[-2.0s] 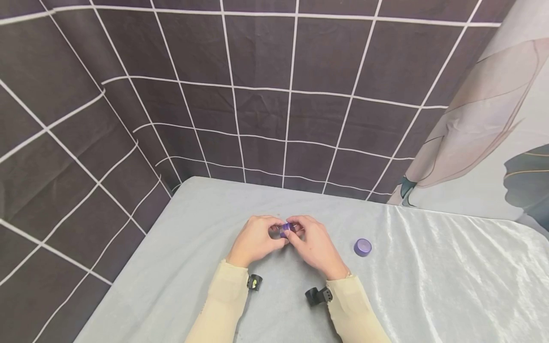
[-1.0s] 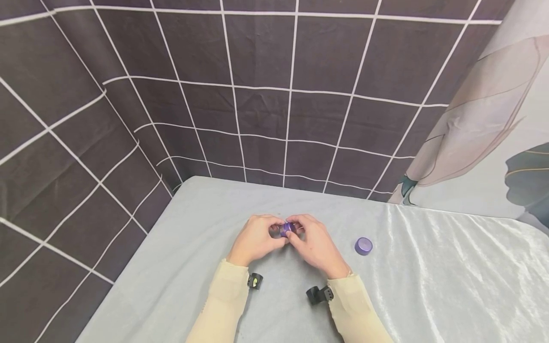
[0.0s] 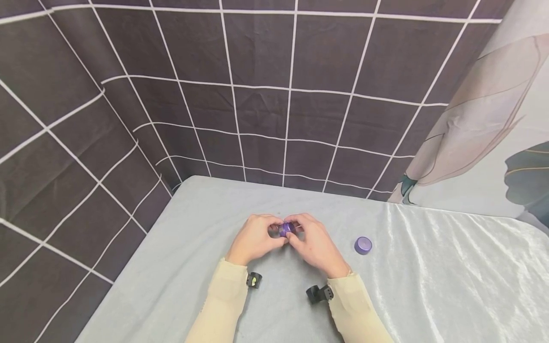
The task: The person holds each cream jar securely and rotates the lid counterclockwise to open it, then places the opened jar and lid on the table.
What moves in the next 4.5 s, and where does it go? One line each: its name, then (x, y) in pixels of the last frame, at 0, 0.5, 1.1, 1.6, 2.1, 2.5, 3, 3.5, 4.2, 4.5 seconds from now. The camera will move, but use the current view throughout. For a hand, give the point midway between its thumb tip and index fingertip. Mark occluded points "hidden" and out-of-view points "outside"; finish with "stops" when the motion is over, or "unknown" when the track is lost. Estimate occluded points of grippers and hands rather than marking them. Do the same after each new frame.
left hand: (288, 233) (289, 234) (290, 235) (289, 234) (289, 235) (289, 235) (288, 233) (285, 227) (282, 226) (281, 224)

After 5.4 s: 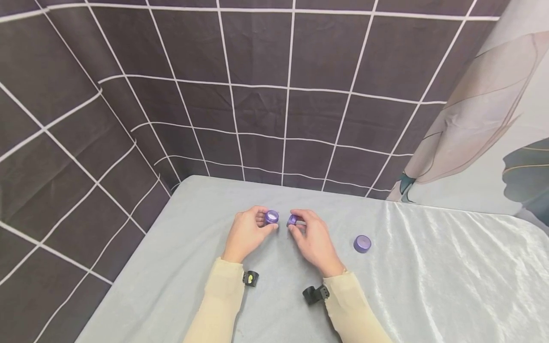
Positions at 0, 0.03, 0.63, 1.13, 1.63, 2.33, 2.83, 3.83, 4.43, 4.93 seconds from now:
purple jar lid: (292, 220) (292, 220) (291, 224) (288, 226) (286, 229) stops
right hand: (294, 220) (293, 220) (293, 223) (292, 226) (289, 230) (288, 231) (287, 232) (289, 229) stops

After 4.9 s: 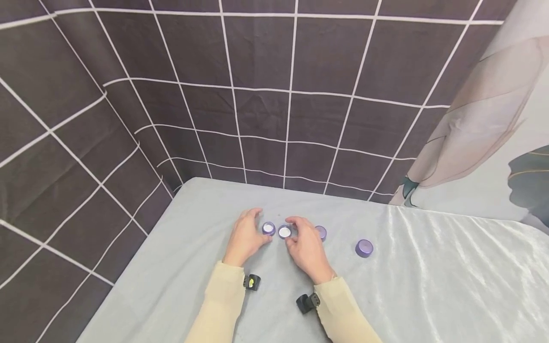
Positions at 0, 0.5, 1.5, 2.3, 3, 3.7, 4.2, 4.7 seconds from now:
left hand: (269, 224) (271, 220) (287, 219) (309, 224) (321, 229) (321, 232) stops
right hand: (291, 230) (292, 224) (317, 219) (326, 221) (327, 223) (327, 226) stops

